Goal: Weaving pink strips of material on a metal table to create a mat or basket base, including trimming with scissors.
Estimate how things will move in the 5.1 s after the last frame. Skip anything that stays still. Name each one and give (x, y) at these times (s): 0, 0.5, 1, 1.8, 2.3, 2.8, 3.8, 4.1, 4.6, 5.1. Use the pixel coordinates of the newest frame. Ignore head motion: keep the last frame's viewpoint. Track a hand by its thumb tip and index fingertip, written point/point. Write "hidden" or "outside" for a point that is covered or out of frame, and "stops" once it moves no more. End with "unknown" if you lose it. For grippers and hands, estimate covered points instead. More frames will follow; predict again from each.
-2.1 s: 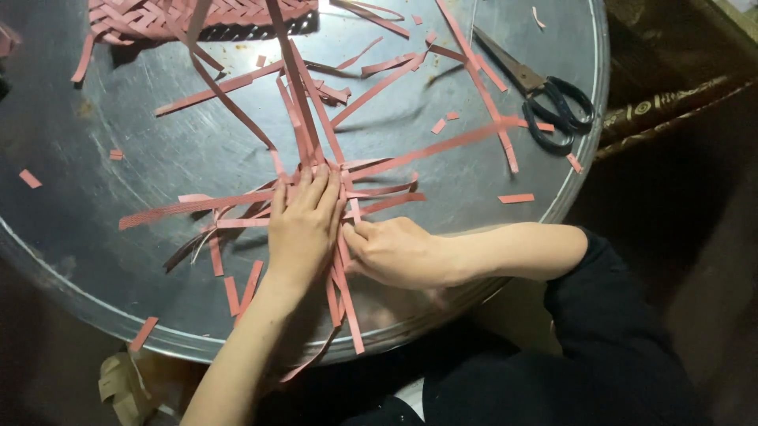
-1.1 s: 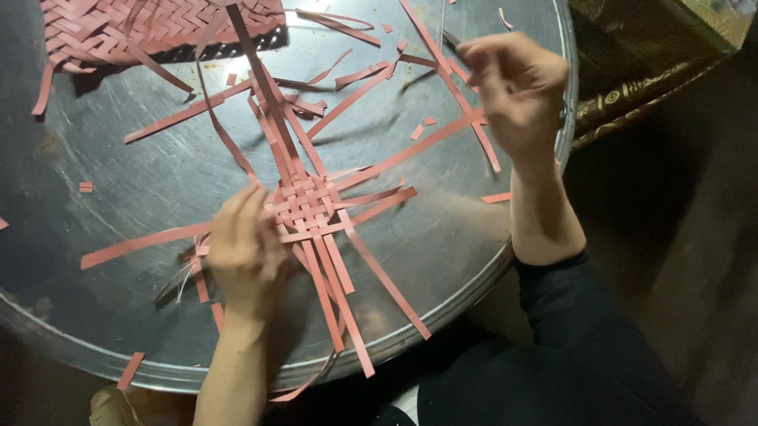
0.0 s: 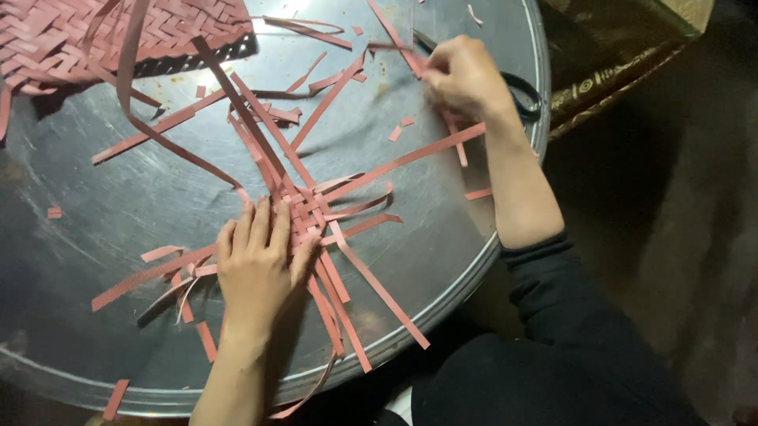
small pink woven lattice with long loose ends: (298, 217) (289, 222) (286, 227) (289, 223) (294, 226) (301, 229) stops
long bent pink strip: (424, 65) (489, 10) outside outside (497, 45) (259, 104) (277, 109) (278, 114) (274, 129) (271, 117)
left hand: (318, 232)/(283, 203) (275, 226)/(250, 199) (232, 236)/(232, 210) (309, 236)/(263, 229) (308, 241)/(270, 220) (285, 207)/(273, 220) (283, 194)/(268, 192) (286, 197)/(274, 190) (292, 209)/(274, 184) (291, 207)/(281, 194)
right hand: (428, 74)/(430, 75) outside outside outside/(570, 27) (490, 118)/(474, 78) (297, 176)/(291, 176) (293, 203)/(272, 182) (299, 200)/(273, 157) (300, 199)/(271, 156) (290, 179)/(274, 173)

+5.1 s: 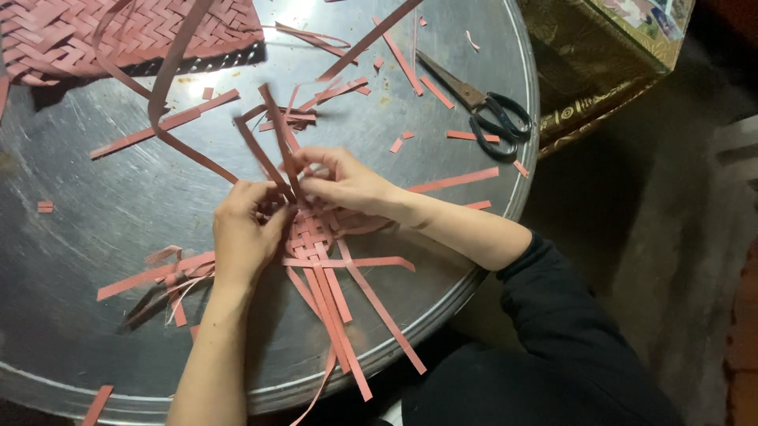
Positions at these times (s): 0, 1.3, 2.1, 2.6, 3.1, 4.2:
small pink woven lattice with long loose ends: (306, 233) (306, 236) (305, 241) (300, 242) (302, 237) (317, 249)
long bent pink strip: (282, 118) (260, 198) (246, 202) (241, 207) (243, 199) (253, 219)
left hand: (295, 207)/(286, 193) (292, 202)/(274, 191) (275, 200)/(264, 204) (273, 207)/(246, 189) (152, 194)/(69, 246) (311, 210)/(288, 228)
right hand: (300, 178)/(284, 172) (305, 213)/(305, 188) (305, 228)/(308, 204) (307, 229)/(317, 210) (319, 223)/(315, 206) (328, 219)/(312, 206)

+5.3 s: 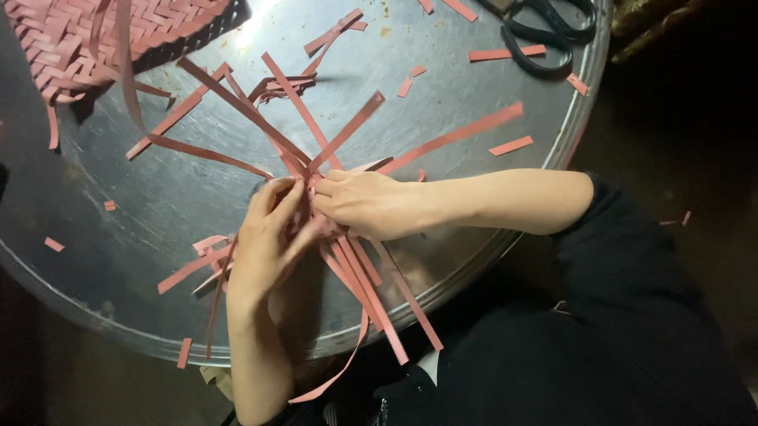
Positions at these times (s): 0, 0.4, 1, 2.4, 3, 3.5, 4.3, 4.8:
small pink woven lattice with long loose ends: (317, 215) (320, 212) (327, 204) (334, 201) (336, 196) (344, 203) (343, 203) (343, 210)
long bent pink strip: (258, 213) (255, 217) (257, 214) (252, 216) (250, 202) (270, 204) (266, 205) (262, 208)
left hand: (323, 224)/(305, 182) (338, 238)/(304, 180) (344, 245)/(306, 181) (341, 219)/(303, 180) (322, 205)/(301, 178) (337, 177)/(321, 156) (307, 150)/(320, 153) (318, 155)/(327, 172)
right hand: (360, 228)/(331, 206) (362, 226)/(319, 203) (366, 228)/(321, 160) (358, 150)/(359, 154) (362, 150)/(361, 151) (352, 151)/(353, 152) (347, 156)/(327, 135) (339, 163)/(328, 166)

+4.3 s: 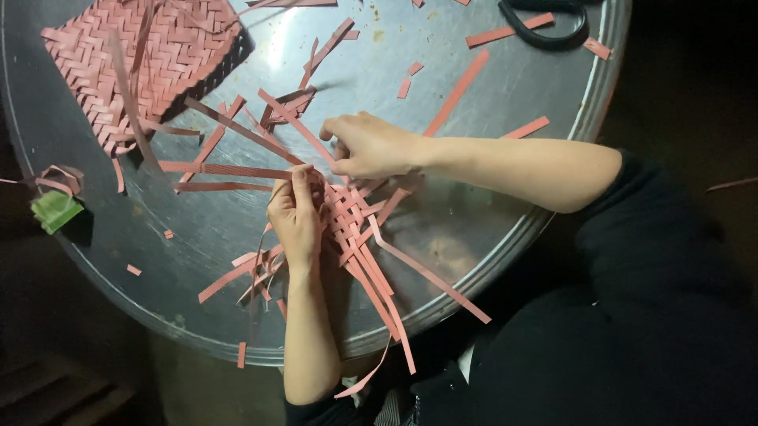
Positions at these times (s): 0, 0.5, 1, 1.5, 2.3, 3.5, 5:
small pink woven lattice with long loose ends: (343, 213) (345, 219) (346, 222) (348, 218) (347, 222) (349, 214) (316, 221)
long bent pink strip: (272, 225) (269, 228) (266, 231) (256, 220) (266, 230) (285, 270) (303, 279)
left hand: (299, 170)/(315, 170) (311, 173)/(323, 187) (350, 208)/(314, 167) (353, 209)/(325, 191) (348, 211)/(341, 185) (324, 216)/(325, 188) (308, 247)/(289, 222)
right hand: (341, 168)/(323, 149) (337, 175)/(328, 179) (347, 174)/(344, 175) (348, 184)/(345, 161) (378, 201)/(370, 198) (367, 174)/(375, 182) (346, 199)/(285, 185)

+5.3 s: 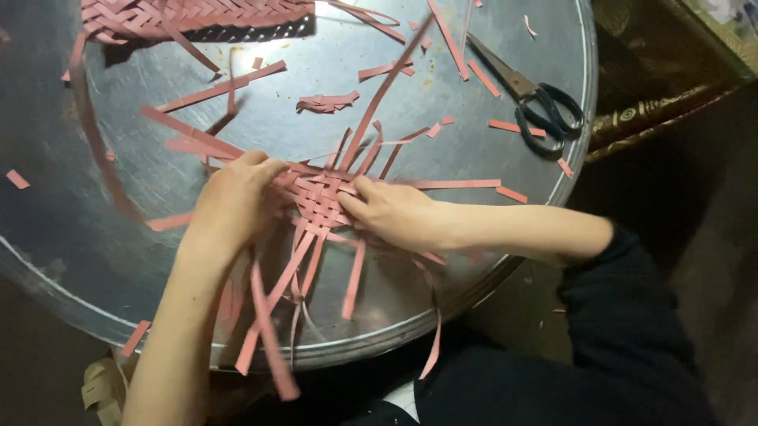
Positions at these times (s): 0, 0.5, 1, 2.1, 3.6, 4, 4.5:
long bent pink strip: (253, 243) (264, 162) (242, 182) (237, 187) (244, 188) (243, 188) (239, 182)
left hand: (282, 202)/(290, 171) (355, 222)/(350, 201) (309, 176)/(294, 153) (292, 183)/(303, 172) (331, 202)/(313, 168) (323, 197)/(313, 167) (251, 172)/(242, 181)
right hand: (357, 222)/(338, 191) (353, 220)/(342, 223) (327, 198)/(324, 164) (318, 199)/(320, 153) (335, 198)/(339, 163) (337, 194)/(340, 165) (330, 188)/(339, 175)

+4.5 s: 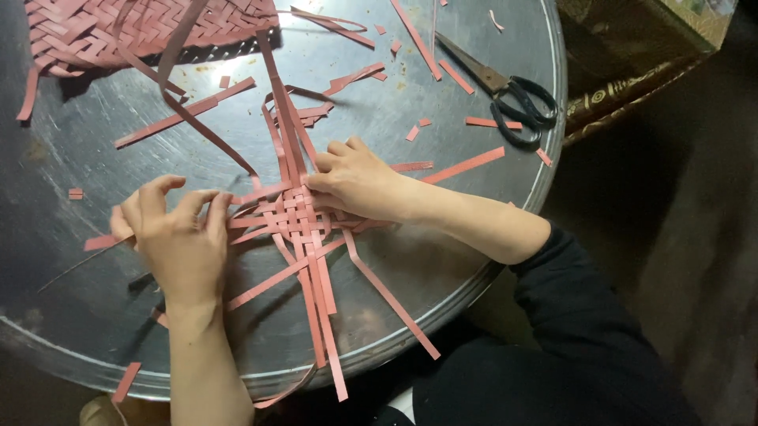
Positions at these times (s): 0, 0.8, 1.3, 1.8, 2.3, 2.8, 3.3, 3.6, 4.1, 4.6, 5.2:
long bent pink strip: (213, 204) (215, 204) (214, 198) (214, 202) (211, 207) (218, 191) (217, 188) (219, 190) (216, 191) (215, 201) (209, 206)
left hand: (225, 192)/(216, 202) (225, 189)/(211, 194) (220, 187)/(207, 189) (223, 188)/(214, 197) (223, 190)/(218, 195) (231, 213)/(205, 215) (286, 228)/(253, 217) (285, 225)/(249, 213) (265, 208)/(260, 196) (267, 192)/(255, 173) (253, 194)/(259, 172)
right hand: (309, 199)/(317, 185) (320, 182)/(324, 184) (322, 185)/(319, 182) (316, 188)/(320, 183) (311, 201)/(291, 178) (325, 187)/(284, 183) (317, 195)/(287, 185) (325, 195)/(286, 186) (328, 199)/(284, 187) (312, 207)/(276, 188) (309, 208)/(282, 189)

